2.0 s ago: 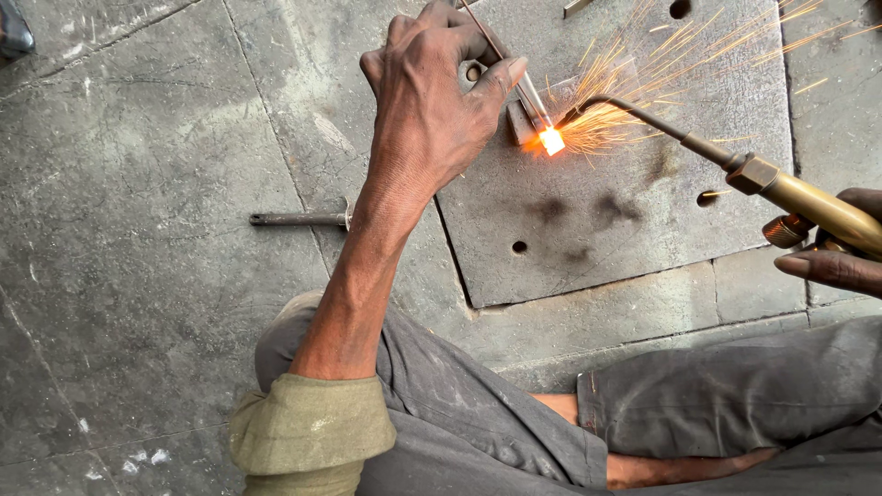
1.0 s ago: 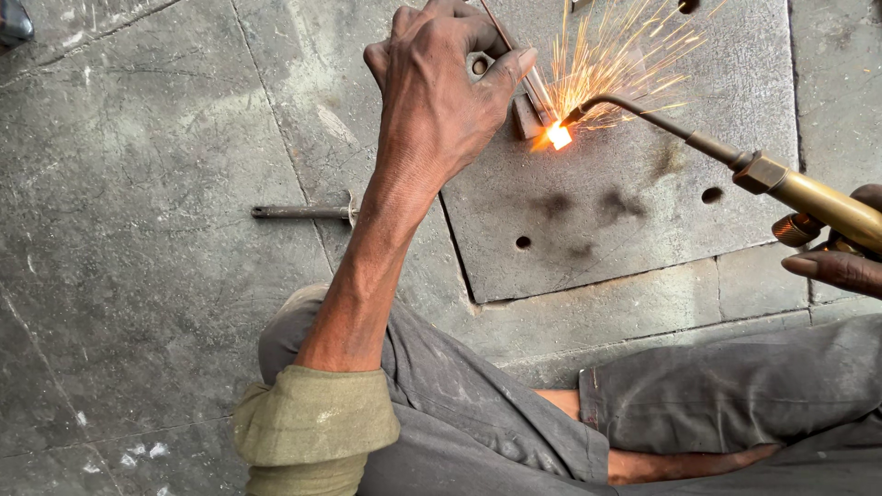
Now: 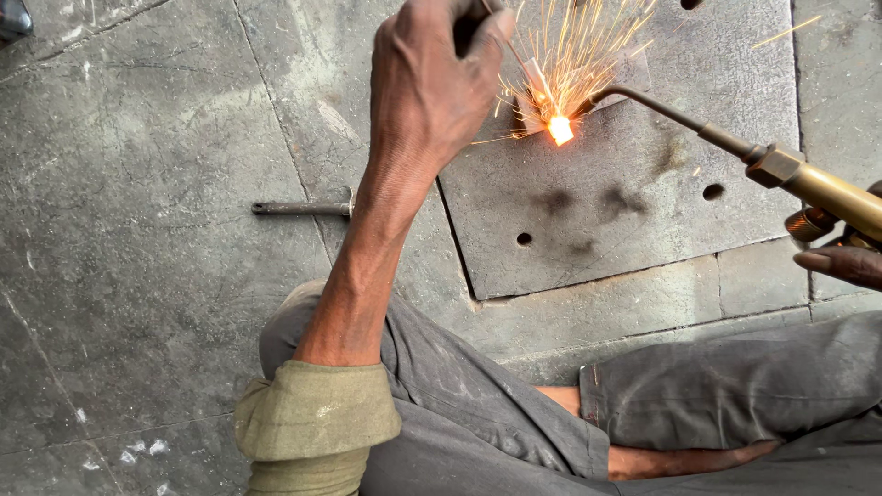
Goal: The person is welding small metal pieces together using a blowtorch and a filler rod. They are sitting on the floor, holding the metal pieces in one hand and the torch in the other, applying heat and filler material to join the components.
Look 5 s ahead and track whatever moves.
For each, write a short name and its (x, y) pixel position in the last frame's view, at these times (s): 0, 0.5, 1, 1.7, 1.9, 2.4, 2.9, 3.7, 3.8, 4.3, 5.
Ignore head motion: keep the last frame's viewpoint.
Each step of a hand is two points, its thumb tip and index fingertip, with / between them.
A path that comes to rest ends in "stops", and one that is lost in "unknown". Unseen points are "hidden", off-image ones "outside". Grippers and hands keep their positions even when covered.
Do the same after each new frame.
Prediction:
brass gas welding torch: (774, 167) (781, 169) (783, 164) (783, 157) (791, 157) (792, 163) (794, 164) (797, 166) (797, 166) (797, 166) (808, 121)
thin copper filler rod: (496, 22) (495, 31) (525, 32) (529, 30) (531, 32) (531, 32) (535, 34) (538, 33) (539, 33) (539, 38) outside
left hand: (504, 19)/(486, 34) (497, 18)/(482, 22) (531, 32)/(513, 23) (532, 29)/(515, 32) (540, 25)/(522, 22) (536, 33)/(518, 24) (543, 34)/(526, 19) (549, 42)/(528, 18) (551, 44)/(529, 20) (550, 50)/(534, 21) outside
right hand: (801, 260)/(816, 225) (810, 262)/(822, 226) (812, 260)/(826, 228) (819, 258)/(832, 233) (820, 257)/(833, 233) (824, 256)/(837, 237) (828, 255)/(842, 239) (832, 251)/(846, 242) (833, 250)/(847, 243) (837, 248)/(851, 246) (853, 261)/(856, 272)

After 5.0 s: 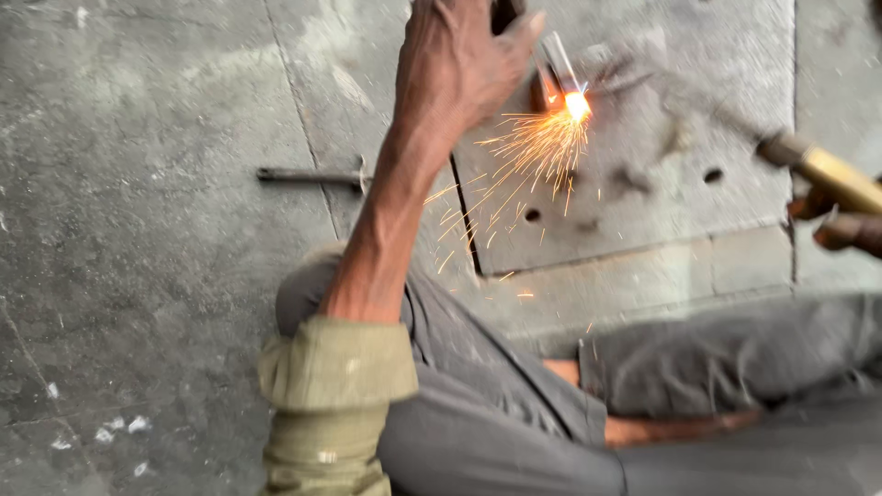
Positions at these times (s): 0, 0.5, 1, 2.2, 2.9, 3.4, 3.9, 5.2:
brass gas welding torch: (781, 149) outside outside outside (776, 140) stops
thin copper filler rod: (528, 22) outside (501, 17) outside (508, 15) (512, 14) (510, 10) (509, 7)
small metal bracket with glowing end: (564, 72) (571, 17) (591, 55) (601, 50) stops
left hand: (542, 20)/(516, 17) outside (540, 26)/(531, 42) outside (564, 32)/(536, 21) stops
right hand: (824, 278)/(826, 289) outside/(871, 316) outside/(871, 331) (878, 272)/(870, 258) (772, 242)/(784, 227) stops

